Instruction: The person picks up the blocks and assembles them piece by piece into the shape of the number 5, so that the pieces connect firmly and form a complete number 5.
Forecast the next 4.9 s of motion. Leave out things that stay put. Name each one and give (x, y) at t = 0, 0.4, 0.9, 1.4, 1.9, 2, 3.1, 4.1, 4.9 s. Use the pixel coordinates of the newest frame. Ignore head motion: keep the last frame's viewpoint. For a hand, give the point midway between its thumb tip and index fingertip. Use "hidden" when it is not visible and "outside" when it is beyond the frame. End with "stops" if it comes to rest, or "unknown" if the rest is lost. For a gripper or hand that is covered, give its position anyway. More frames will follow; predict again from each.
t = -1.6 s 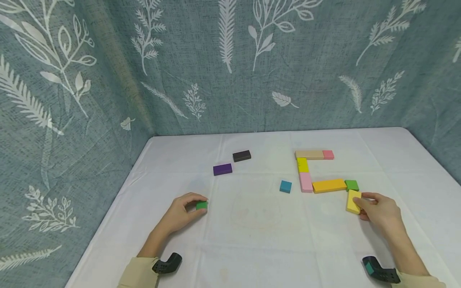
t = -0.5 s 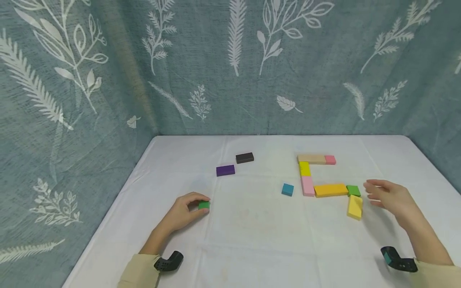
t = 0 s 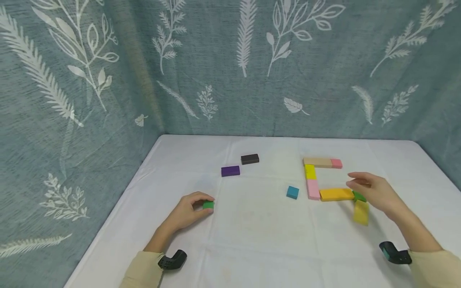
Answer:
right hand: (335, 176) (308, 171) (282, 166) (268, 162) (261, 157) (260, 156) (248, 153) (237, 158) (234, 161)

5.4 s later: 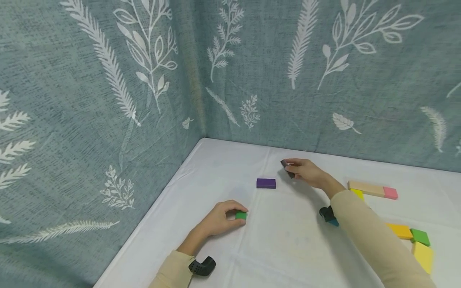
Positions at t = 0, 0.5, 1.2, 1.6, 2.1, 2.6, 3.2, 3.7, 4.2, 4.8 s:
dark brown rectangular block: (287, 169) (302, 163) (336, 177) (357, 182) (378, 199) (409, 237) (424, 272) (424, 279) stops
right hand: (275, 163) (293, 158) (322, 170) (342, 175) (360, 190) (392, 225) (407, 258) (407, 268) (413, 272) (409, 271)

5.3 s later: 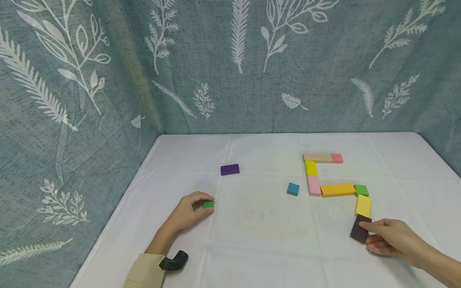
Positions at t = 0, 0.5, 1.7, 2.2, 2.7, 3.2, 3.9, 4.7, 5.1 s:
right hand: (352, 224) (353, 223) (350, 194) (324, 185) (301, 174) (286, 164) (269, 158) (253, 155) (242, 158)

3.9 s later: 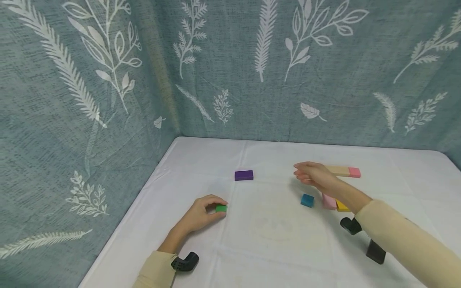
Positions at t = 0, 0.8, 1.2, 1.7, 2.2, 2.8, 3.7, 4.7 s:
purple rectangular block: (244, 175) (244, 175) (244, 175) (244, 175) (244, 175) (241, 176) (242, 179) (276, 186)
right hand: (286, 166) (269, 162) (257, 164) (245, 168) (236, 171) (229, 174) (232, 178) (266, 187)

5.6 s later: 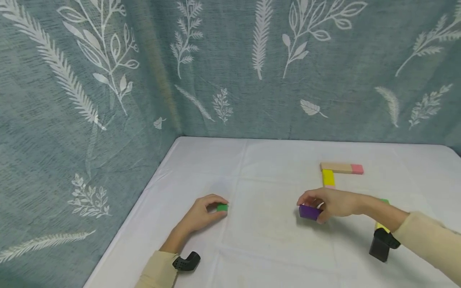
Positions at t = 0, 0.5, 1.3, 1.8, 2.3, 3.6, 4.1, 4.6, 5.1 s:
purple rectangular block: (310, 212) (330, 234) (353, 251) (361, 252) (364, 254) (368, 255) stops
right hand: (297, 212) (313, 232) (331, 251) (337, 250) (340, 251) (340, 252) (342, 254) (338, 245) (327, 199)

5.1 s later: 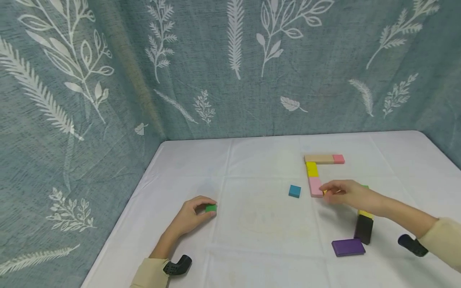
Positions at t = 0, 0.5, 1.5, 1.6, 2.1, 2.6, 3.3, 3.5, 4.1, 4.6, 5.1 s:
small green block: (211, 208) (210, 208) (210, 208) (210, 208) (210, 208) (210, 208) (210, 209) (211, 208) (211, 208) (228, 213) (259, 221)
small blue square block: (295, 191) (295, 191) (294, 192) (293, 192) (292, 193) (302, 200) (316, 226) (318, 234) (324, 244) stops
right hand: (309, 193) (296, 177) (275, 186) (275, 188) (276, 190) (285, 195) (296, 221) (296, 230) (301, 240) (304, 240) (306, 239)

